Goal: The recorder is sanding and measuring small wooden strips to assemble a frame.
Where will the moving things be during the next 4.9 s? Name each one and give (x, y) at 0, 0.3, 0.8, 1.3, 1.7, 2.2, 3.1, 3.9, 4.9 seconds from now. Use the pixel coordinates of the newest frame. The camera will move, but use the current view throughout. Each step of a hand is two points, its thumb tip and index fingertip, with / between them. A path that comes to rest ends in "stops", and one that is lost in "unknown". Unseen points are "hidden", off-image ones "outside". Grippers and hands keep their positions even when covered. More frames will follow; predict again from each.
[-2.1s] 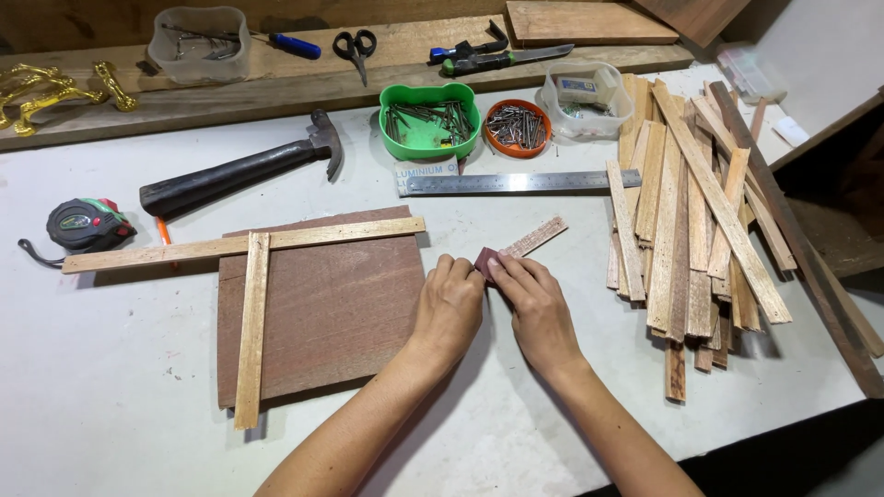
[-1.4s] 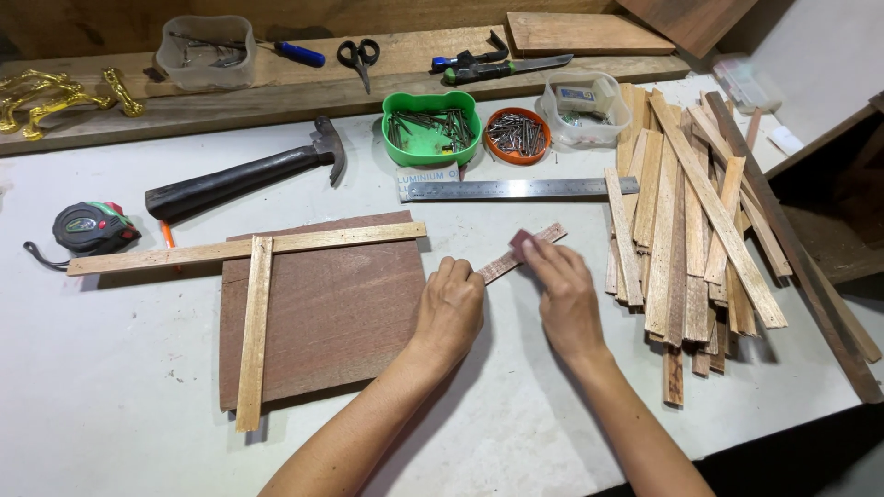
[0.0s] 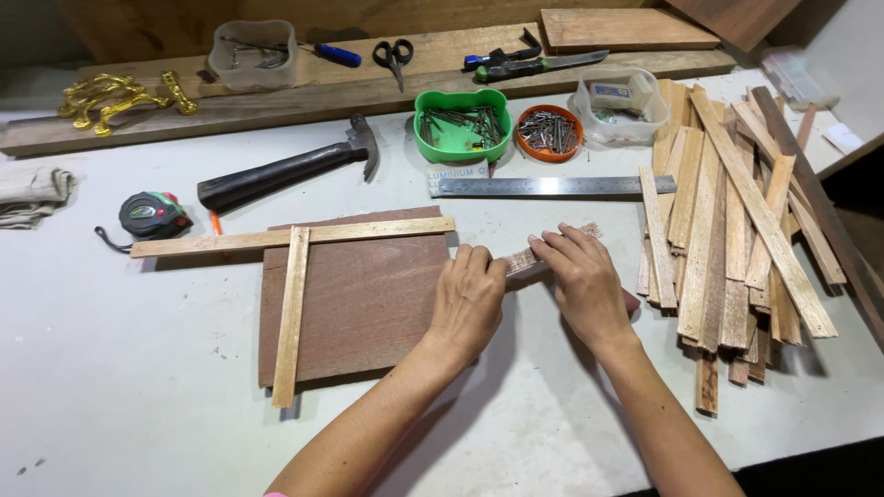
short reddish wooden strip: (522, 261) (476, 261) (352, 295) (217, 341) (83, 393) outside outside outside outside
left hand: (483, 277)/(496, 268) (434, 283)/(450, 269) (308, 337)/(322, 310) (151, 408)/(171, 365) (7, 476)/(14, 431) outside outside outside (186, 341)/(185, 321)
right hand: (556, 269)/(534, 240) (513, 274)/(482, 247) (364, 315)/(341, 292) (235, 342)/(183, 346) (97, 387)/(25, 410) outside outside outside (200, 339)/(177, 309)

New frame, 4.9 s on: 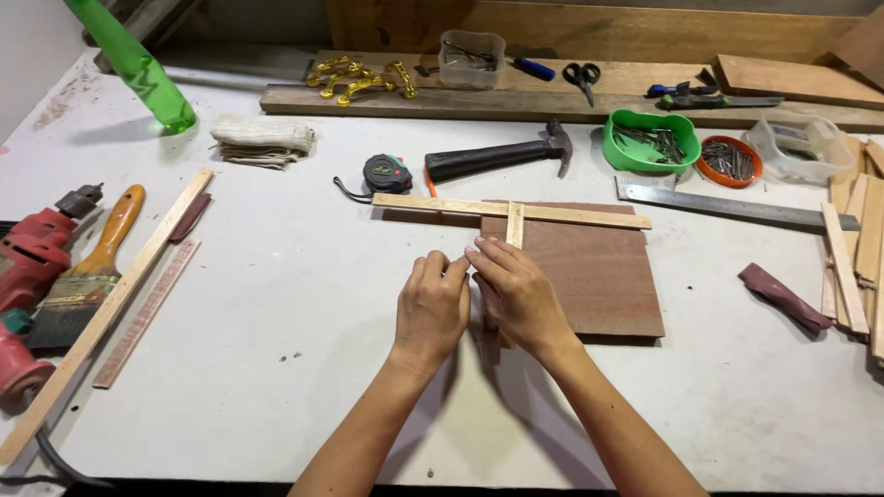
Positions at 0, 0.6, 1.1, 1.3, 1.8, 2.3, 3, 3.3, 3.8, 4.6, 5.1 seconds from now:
orange pencil: (432, 192) (432, 192) (432, 192) (432, 192) (432, 192) hidden hidden hidden hidden (427, 158) (484, 174)
left hand: (462, 279)/(464, 262) (516, 289)/(512, 282) (496, 281)/(494, 272) (476, 261)/(474, 257) (417, 182)/(411, 183) (420, 183)/(419, 181) (426, 182)/(419, 179) (430, 180)/(418, 178) (433, 180)/(421, 177) (429, 157)/(422, 164) (488, 179)/(480, 179)
right hand: (476, 279)/(467, 249) (526, 295)/(520, 267) (510, 283)/(501, 253) (487, 267)/(480, 239) (435, 184)/(427, 169) (439, 184)/(431, 177) (440, 186)/(434, 178) (441, 185)/(432, 175) (439, 187)/(433, 174) (442, 172)/(431, 153) (500, 194)/(489, 163)

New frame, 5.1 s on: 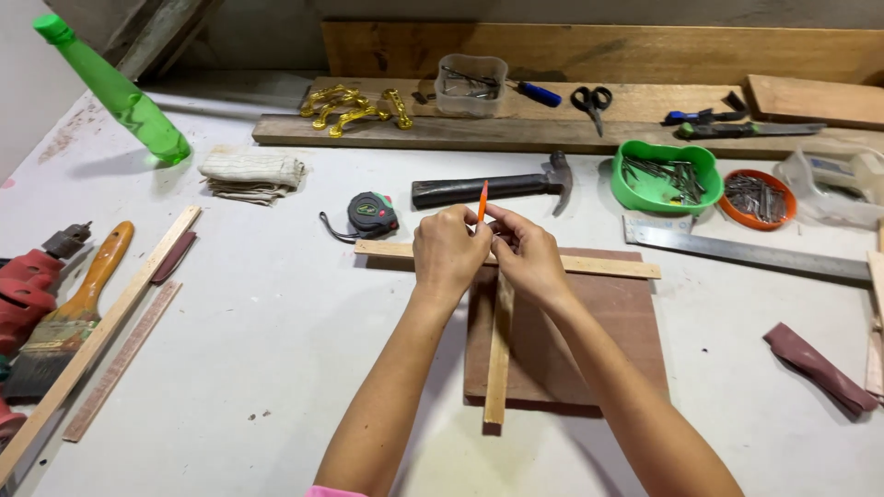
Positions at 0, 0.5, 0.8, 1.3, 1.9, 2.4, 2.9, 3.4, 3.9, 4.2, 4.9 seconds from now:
orange pencil: (481, 214) (577, 320) (605, 382) (609, 414) (620, 415) (609, 428) stops
steel ruler: (767, 254) (767, 254) (767, 254) (767, 254) (767, 254) (767, 254) (767, 254) (756, 253) (762, 224) (714, 227) (658, 298)
left hand: (482, 223)/(474, 222) (586, 336)/(577, 324) (609, 401)/(597, 400) (602, 434)/(602, 431) (627, 425)/(617, 417) (675, 343)/(664, 341) (700, 254)/(713, 242) (704, 248)/(715, 237) (715, 237)/(718, 228) (673, 268)/(665, 255) (659, 363)/(634, 334)
right hand: (497, 238)/(486, 204) (591, 353)/(606, 292) (621, 418)/(640, 352) (645, 436)/(652, 407) (657, 422)/(654, 405) (702, 352)/(698, 336) (747, 265)/(749, 236) (765, 255)/(749, 227) (785, 251)/(757, 212) (740, 266)/(705, 232) (672, 352)/(646, 322)

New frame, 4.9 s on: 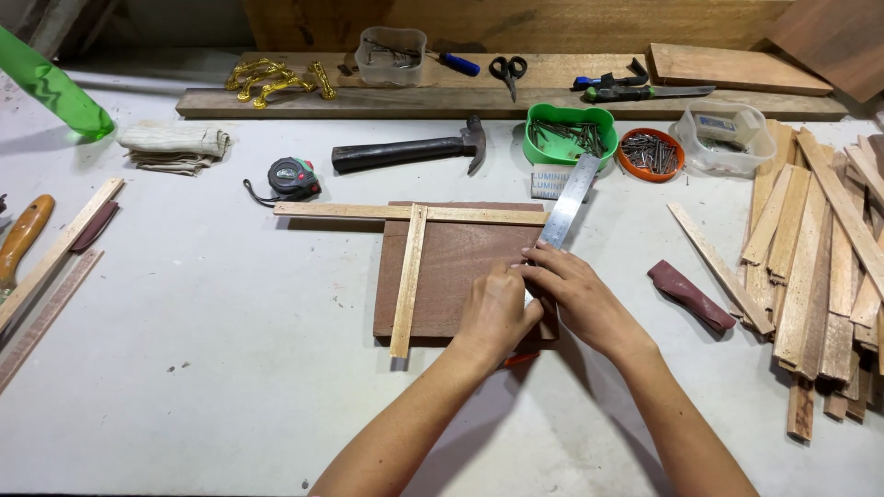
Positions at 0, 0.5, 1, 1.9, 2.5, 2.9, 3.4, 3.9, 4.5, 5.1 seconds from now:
steel ruler: (547, 250) (539, 258) (533, 260) (533, 260) (538, 261) (540, 260) (529, 257) (528, 260) (532, 252) (532, 252)
T-shaped frame of pale wooden strips: (418, 214) (418, 214) (408, 215) (383, 214) (394, 211) stops
left hand: (535, 303)/(517, 279) (526, 300)/(515, 287) (426, 240)/(421, 230) (389, 228)/(379, 218) (519, 271)/(509, 265) (536, 282)/(524, 270) (529, 278)/(515, 263) (526, 276)/(512, 264) (384, 273)/(380, 261) (149, 331)/(141, 317)
right hand: (548, 292)/(522, 266) (543, 293)/(519, 266) (473, 239)/(469, 217) (434, 217)/(421, 202) (554, 227)/(565, 201) (551, 234)/(569, 201) (534, 227)/(539, 197) (531, 230)/(534, 200) (396, 276)/(383, 245) (159, 328)/(132, 305)

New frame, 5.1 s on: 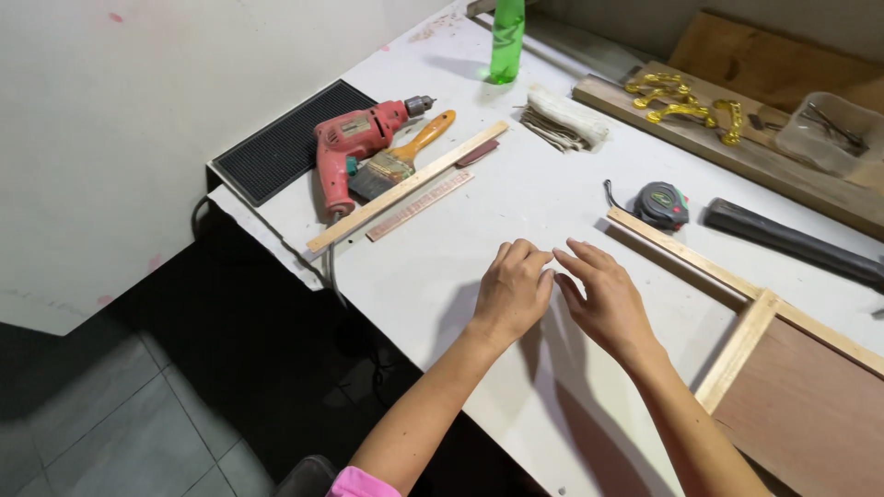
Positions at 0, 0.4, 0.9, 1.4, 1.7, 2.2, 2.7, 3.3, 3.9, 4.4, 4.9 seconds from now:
short reddish wooden strip: (421, 204) (421, 204) (427, 212) (503, 207) (595, 228) (765, 320) outside outside outside outside outside
left hand: (548, 275)/(548, 260) (437, 225)/(439, 220) (421, 228)/(420, 211) (497, 226)/(491, 213) (588, 249)/(587, 223) (762, 345)/(761, 314) outside outside outside outside outside
right hand: (560, 279)/(555, 249) (460, 224)/(446, 205) (448, 219)/(432, 199) (510, 225)/(504, 198) (598, 242)/(603, 214) (776, 343)/(792, 307) outside outside outside outside outside

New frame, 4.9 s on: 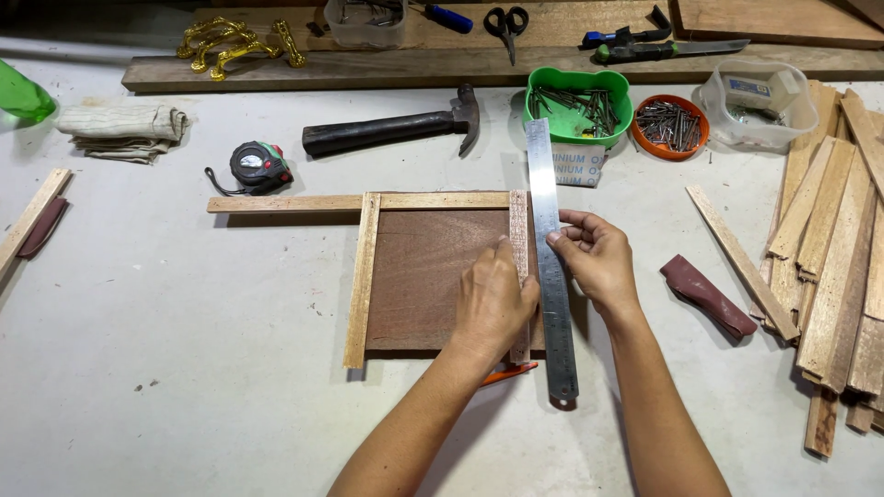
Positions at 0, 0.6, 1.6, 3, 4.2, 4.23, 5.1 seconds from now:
steel ruler: (550, 255) (547, 258) (547, 234) (563, 267) (566, 246) (566, 244) (540, 242)
left hand: (528, 280)/(503, 244) (529, 279)/(513, 254) (540, 267)/(530, 215) (550, 299)/(553, 252) (541, 276)/(549, 246) (539, 274)/(549, 246) (507, 232)/(519, 229)
right hand: (550, 236)/(556, 216) (548, 238)/(553, 217) (552, 223)/(555, 195) (577, 220)/(582, 185) (586, 226)/(615, 176) (586, 226)/(621, 173) (567, 250)/(566, 239)

